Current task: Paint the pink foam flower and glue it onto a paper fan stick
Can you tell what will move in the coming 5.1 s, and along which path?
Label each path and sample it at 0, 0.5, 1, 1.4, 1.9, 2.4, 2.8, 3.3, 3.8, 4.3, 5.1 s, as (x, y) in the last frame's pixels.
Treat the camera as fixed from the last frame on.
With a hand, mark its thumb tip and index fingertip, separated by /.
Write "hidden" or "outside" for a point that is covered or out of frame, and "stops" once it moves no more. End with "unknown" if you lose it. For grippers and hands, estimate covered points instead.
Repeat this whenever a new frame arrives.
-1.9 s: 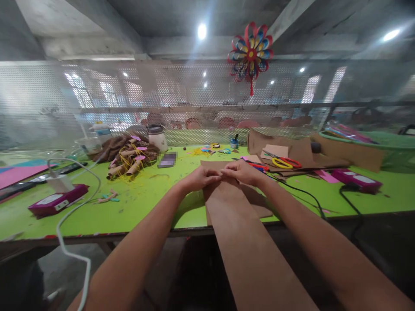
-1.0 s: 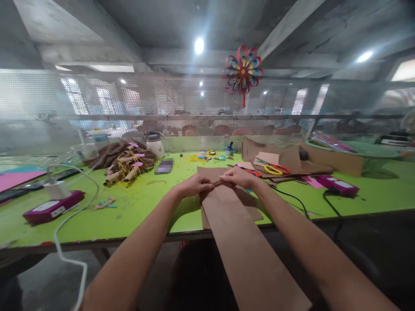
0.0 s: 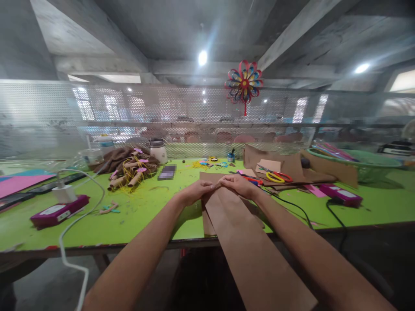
long brown paper strip: (246, 246) (250, 241) (253, 242) (244, 239) (243, 244) (240, 247) (238, 248) (234, 251) (240, 242) (238, 239) (247, 251)
left hand: (220, 187)/(221, 193) (217, 185)/(219, 188) (216, 186)/(215, 188) (217, 185)/(213, 191) (218, 187)/(214, 194) (217, 188)/(210, 196) (218, 189)/(211, 198) (219, 190)/(214, 197) (216, 182)/(213, 190) (220, 188)/(225, 186) (218, 190)/(216, 190)
right hand: (221, 182)/(218, 187) (223, 177)/(217, 179) (223, 176)/(217, 178) (223, 177)/(218, 178) (223, 180)/(225, 186) (225, 182)/(227, 187) (223, 186)/(224, 189) (220, 190)/(222, 194) (228, 175)/(223, 175) (225, 186)/(219, 186) (223, 191)/(223, 192)

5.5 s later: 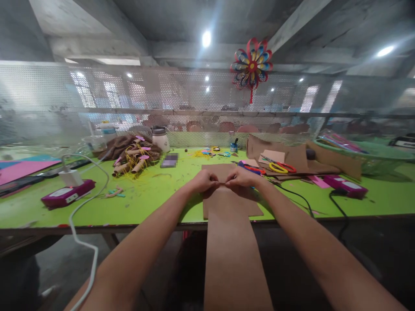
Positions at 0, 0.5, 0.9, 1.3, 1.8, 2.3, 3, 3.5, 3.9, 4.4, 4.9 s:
long brown paper strip: (232, 244) (237, 246) (231, 245) (229, 245) (232, 243) (232, 236) (235, 225) (235, 224) (239, 221) (247, 223) (241, 224)
left hand: (219, 184)/(218, 186) (222, 187)/(222, 186) (220, 187)/(221, 188) (214, 187)/(219, 190) (215, 187)/(219, 189) (219, 178)/(215, 186) (218, 175)/(217, 179) (220, 177)/(216, 182) (219, 178)/(215, 183) (221, 177)/(216, 184) (223, 177)/(217, 183)
right hand: (228, 185)/(227, 187) (229, 187)/(226, 188) (230, 186)/(230, 188) (236, 187)/(233, 188) (236, 190)/(234, 189) (232, 184)/(229, 185) (228, 170)/(223, 166) (224, 171)/(228, 176) (227, 168)/(227, 174) (227, 167)/(226, 172) (225, 172)/(227, 174)

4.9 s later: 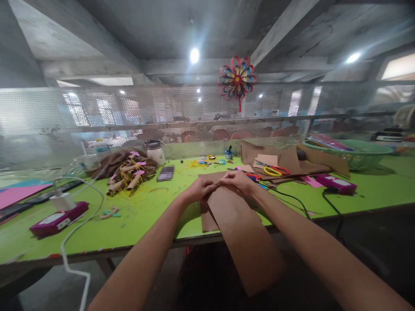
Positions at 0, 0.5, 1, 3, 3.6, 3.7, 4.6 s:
long brown paper strip: (242, 233) (241, 233) (240, 233) (222, 249) (239, 255) (239, 254) (239, 250)
left hand: (220, 186)/(214, 193) (219, 187)/(215, 193) (218, 186)/(212, 195) (217, 184)/(216, 194) (215, 196)/(215, 195) (215, 195)/(216, 195) (208, 197)/(217, 196)
right hand: (221, 181)/(223, 183) (222, 181)/(225, 183) (223, 181)/(225, 183) (224, 191)/(226, 196) (224, 194)/(222, 195) (224, 194)/(222, 195) (230, 194)/(226, 197)

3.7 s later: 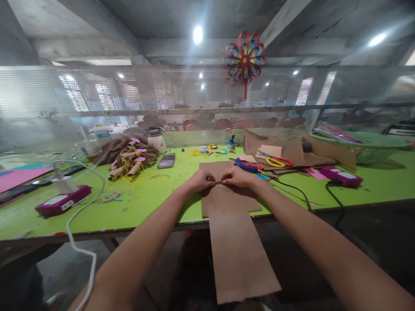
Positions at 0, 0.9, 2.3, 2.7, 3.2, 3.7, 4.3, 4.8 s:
long brown paper strip: (237, 239) (236, 236) (238, 227) stops
left hand: (215, 184)/(216, 184) (208, 185)/(217, 185) (215, 174)/(214, 180) (217, 173)/(214, 179) (218, 176)/(215, 183) (219, 176)/(208, 184) (219, 178)/(213, 185) (218, 180)/(219, 183)
right hand: (224, 183)/(222, 184) (230, 183)/(226, 185) (223, 175)/(221, 178) (223, 168)/(220, 170) (223, 170)/(231, 179) (223, 170)/(232, 178) (220, 175)/(225, 177) (220, 177)/(222, 179)

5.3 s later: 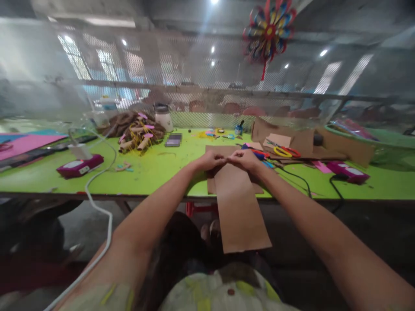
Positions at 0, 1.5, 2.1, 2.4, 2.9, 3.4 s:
long brown paper strip: (238, 204) (235, 208) (224, 208) (229, 208) (225, 208) (223, 203)
left hand: (229, 161)/(226, 166) (226, 163)/(216, 168) unknown

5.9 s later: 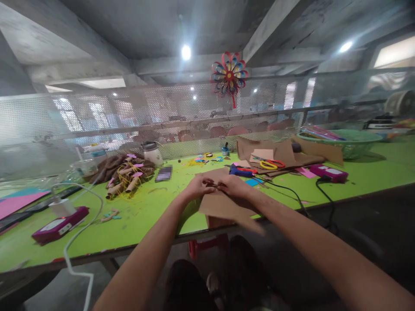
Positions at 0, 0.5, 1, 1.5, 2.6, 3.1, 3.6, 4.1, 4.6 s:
long brown paper strip: (226, 206) (212, 239) (223, 236) (223, 236) (227, 223) (219, 215) (219, 223) (219, 226) (227, 225)
left hand: (215, 191)/(215, 184) (216, 190)/(214, 192) (213, 190)/(212, 192) (214, 191)/(213, 192) (212, 192)/(212, 193) (208, 193)/(209, 193) unknown

